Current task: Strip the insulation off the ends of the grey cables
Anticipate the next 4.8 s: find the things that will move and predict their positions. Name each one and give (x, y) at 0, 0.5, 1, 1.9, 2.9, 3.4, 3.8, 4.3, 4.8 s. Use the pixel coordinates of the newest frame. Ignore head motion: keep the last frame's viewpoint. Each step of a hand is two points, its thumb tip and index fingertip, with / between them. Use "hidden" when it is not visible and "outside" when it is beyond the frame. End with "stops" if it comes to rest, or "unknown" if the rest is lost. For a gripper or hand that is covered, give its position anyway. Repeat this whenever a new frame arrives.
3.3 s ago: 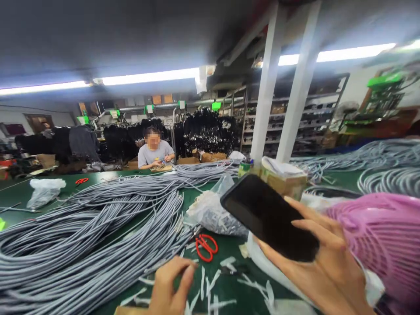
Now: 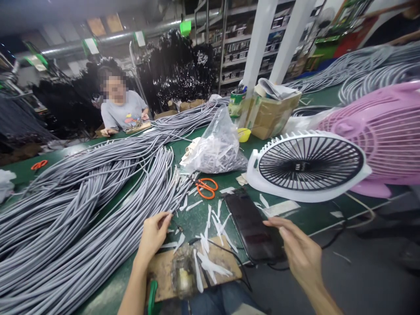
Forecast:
right hand: (280, 225)/(268, 222) (281, 230)/(272, 233) (284, 234)/(272, 239) (284, 235)/(273, 237) (280, 232)/(271, 233) (264, 213)/(253, 206) (258, 209)/(248, 199) (270, 210)/(261, 202) (273, 214)/(265, 215)

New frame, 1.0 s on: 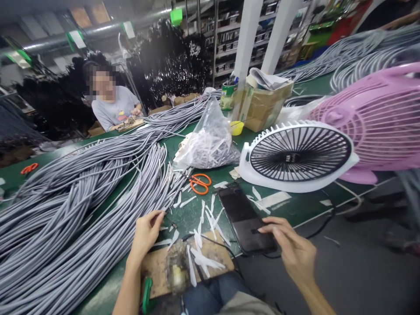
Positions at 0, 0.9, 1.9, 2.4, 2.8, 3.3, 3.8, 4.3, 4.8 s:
right hand: (273, 227)/(262, 232) (273, 227)/(264, 230) (270, 224)/(261, 226) (254, 206)/(244, 200) (249, 203)/(240, 193) (260, 203)/(252, 195) (263, 207)/(256, 208) (268, 207)/(263, 209) (267, 207)/(262, 210)

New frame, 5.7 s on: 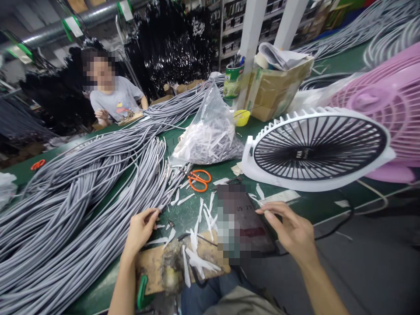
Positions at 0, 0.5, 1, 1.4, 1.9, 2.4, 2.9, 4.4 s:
black smartphone: (247, 220) (247, 220) (247, 220) (246, 222) (245, 222) (245, 223) (245, 223) (237, 212)
right hand: (266, 211)/(262, 212) (266, 211)/(262, 213) (264, 219)/(264, 208) (239, 247)/(260, 220) (236, 244)/(258, 218) (238, 245)/(261, 219) (240, 244)/(261, 219) (236, 219)/(243, 194)

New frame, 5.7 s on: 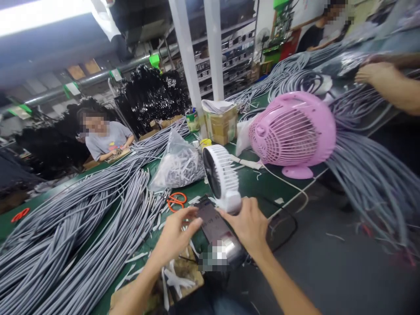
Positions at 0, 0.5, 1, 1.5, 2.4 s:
white desk fan with black grille: (222, 179) (220, 176) (219, 171) (222, 166) (226, 165)
left hand: (199, 218)/(198, 209) (220, 202)/(210, 191) (219, 196)/(211, 180) (216, 189)/(210, 181) (176, 215)/(180, 211)
right hand: (221, 205)/(237, 205) (230, 209)/(222, 202) (229, 186)/(228, 183) (235, 186)/(232, 184) (216, 257)/(222, 228)

